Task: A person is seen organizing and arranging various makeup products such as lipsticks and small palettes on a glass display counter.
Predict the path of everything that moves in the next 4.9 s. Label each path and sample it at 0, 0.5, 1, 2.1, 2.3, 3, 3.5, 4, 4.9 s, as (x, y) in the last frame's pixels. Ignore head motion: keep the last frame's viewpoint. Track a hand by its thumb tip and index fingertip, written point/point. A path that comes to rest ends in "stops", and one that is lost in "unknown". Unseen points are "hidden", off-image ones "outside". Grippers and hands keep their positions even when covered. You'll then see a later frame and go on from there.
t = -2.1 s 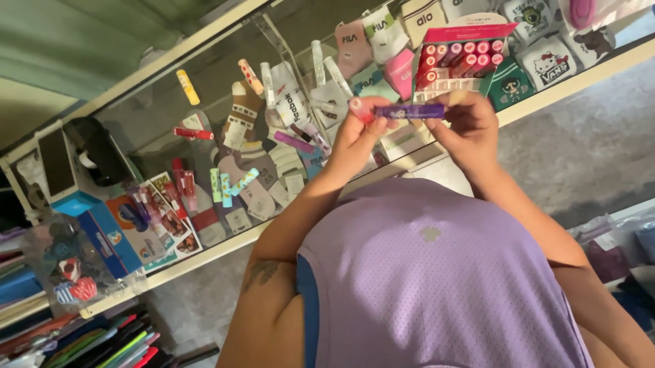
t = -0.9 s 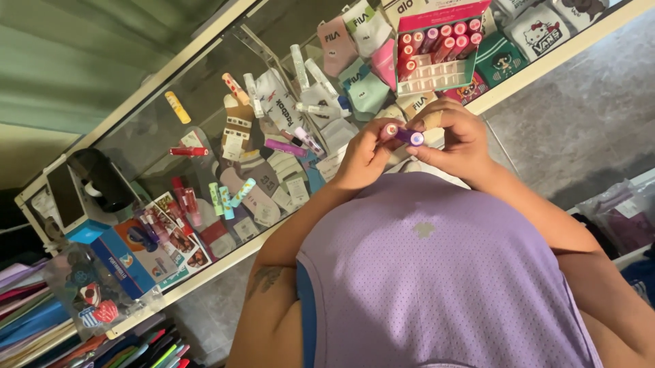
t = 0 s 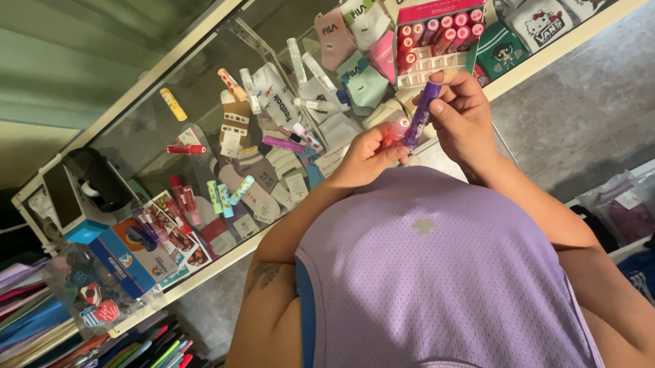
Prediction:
dark purple lip gloss tube: (423, 113) (447, 101) (446, 66) (425, 44) stops
coral pink lip gloss tube: (396, 130) (384, 124) (378, 125) (384, 122) (387, 132) (392, 138) (394, 139) (398, 137) (418, 62)
left hand: (407, 150)/(407, 141) (394, 139)/(400, 128) (388, 138)/(390, 130) (391, 138)/(393, 130) (396, 139)/(392, 121) (392, 138)/(390, 126) (399, 141)/(396, 130) (400, 144)/(398, 133) (393, 140)/(389, 120)
right hand: (431, 102)/(437, 77) (455, 96)/(473, 82) (451, 69)/(467, 59) (387, 132)/(396, 111) (386, 142)/(393, 123) (391, 149)/(395, 131) (389, 148)/(394, 134) (391, 149)/(400, 134) (417, 65)/(424, 52)

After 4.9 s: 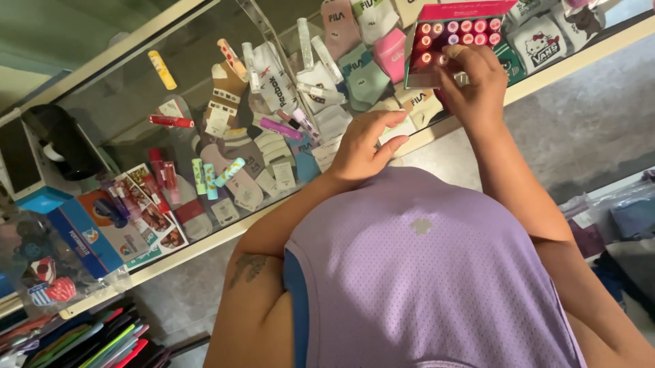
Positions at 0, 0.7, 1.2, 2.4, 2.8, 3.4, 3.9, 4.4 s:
coral pink lip gloss tube: (441, 61) (436, 42) stops
orchid purple lip gloss tube: (280, 129) (280, 129) (280, 129) (280, 129) (280, 128) (403, 130) (411, 136) (408, 142)
left hand: (404, 138)/(404, 116) (402, 135)/(404, 117) (405, 143)/(407, 136) (310, 137)/(260, 103) (298, 140)/(251, 101) (411, 147)/(405, 106) (414, 142)/(415, 121) (411, 150)/(410, 133)
right hand: (438, 64)/(448, 52) (454, 63)/(452, 55) (427, 91)/(429, 78) (428, 88)/(428, 78) (429, 88)/(429, 89) (394, 143)/(397, 120) (401, 144)/(403, 124) (444, 53)/(467, 30)

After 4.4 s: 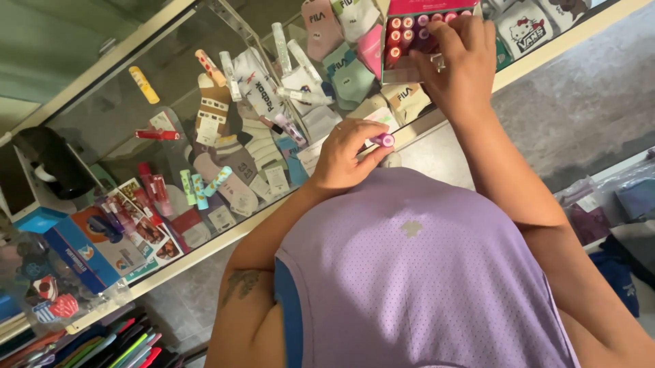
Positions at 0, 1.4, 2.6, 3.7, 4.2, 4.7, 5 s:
dark purple lip gloss tube: (423, 38) (500, 53) (515, 53) (464, 88) (408, 104) stops
orchid purple lip gloss tube: (383, 140) (423, 36) (462, 54) (455, 53) stops
orchid purple lip gloss tube: (423, 21) (423, 21) (423, 21) (423, 21) (420, 19) (445, 28) (458, 70)
left hand: (389, 147)/(385, 131) (427, 41)/(424, 28) (461, 59)/(467, 45) (461, 130)/(452, 66) (409, 112)/(402, 102) (408, 112)/(408, 90) (407, 113)/(407, 94)
right hand: (415, 48)/(433, 23) (505, 52)/(534, 54) (522, 54)/(550, 52) (472, 91)/(490, 82) (417, 23)/(434, 13) (457, 19)/(469, 21) (470, 68)/(486, 65)

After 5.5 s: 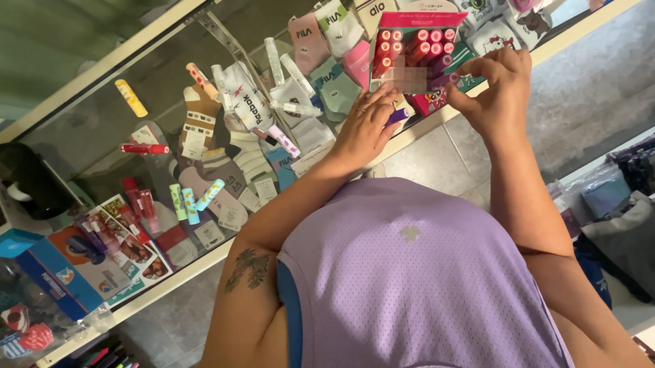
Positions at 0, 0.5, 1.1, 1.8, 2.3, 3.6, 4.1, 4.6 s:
dark purple lip gloss tube: (398, 116) (393, 113) (377, 131) (430, 67) (404, 101) (401, 115) stops
left hand: (399, 123)/(396, 111) (396, 119)/(395, 101) (380, 140)/(378, 123) (367, 139)/(370, 130) (399, 139)/(384, 97) (400, 124)/(391, 114) stops
right hand: (450, 82)/(460, 74) (442, 83)/(462, 72) (378, 138)/(386, 123) (425, 70)/(438, 55) (403, 108)/(414, 87) (419, 50)/(429, 43) (468, 37)/(471, 28) (448, 52)/(453, 44)

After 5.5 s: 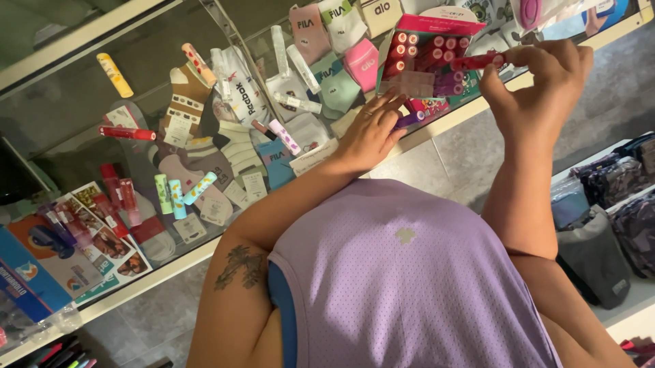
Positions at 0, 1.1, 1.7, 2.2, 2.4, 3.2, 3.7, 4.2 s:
red lip gloss tube: (477, 62) (444, 72) stops
red lip gloss tube: (462, 45) (462, 45) (463, 45) (463, 45) (465, 45) hidden hidden (443, 84)
right hand: (494, 62)/(504, 61) (474, 52)/(477, 43) (460, 45)/(473, 49) (461, 46)/(473, 46) (471, 48)/(475, 45) (454, 89)/(456, 86) (453, 90)/(456, 84) (405, 131)/(418, 116)

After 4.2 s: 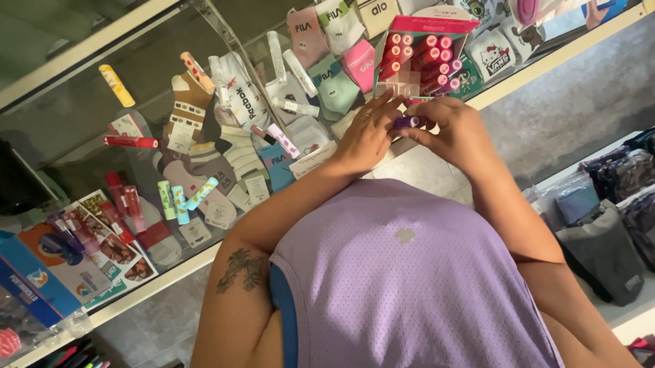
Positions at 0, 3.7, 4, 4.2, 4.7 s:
dark purple lip gloss tube: (406, 123) hidden hidden hidden (452, 42)
dark purple lip gloss tube: (68, 235) (65, 229) (98, 208) (248, 158) (368, 134)
left hand: (406, 133)/(403, 115) (90, 222)/(81, 227) (126, 196)/(108, 191) (266, 152)/(248, 137) (357, 135)/(363, 119)

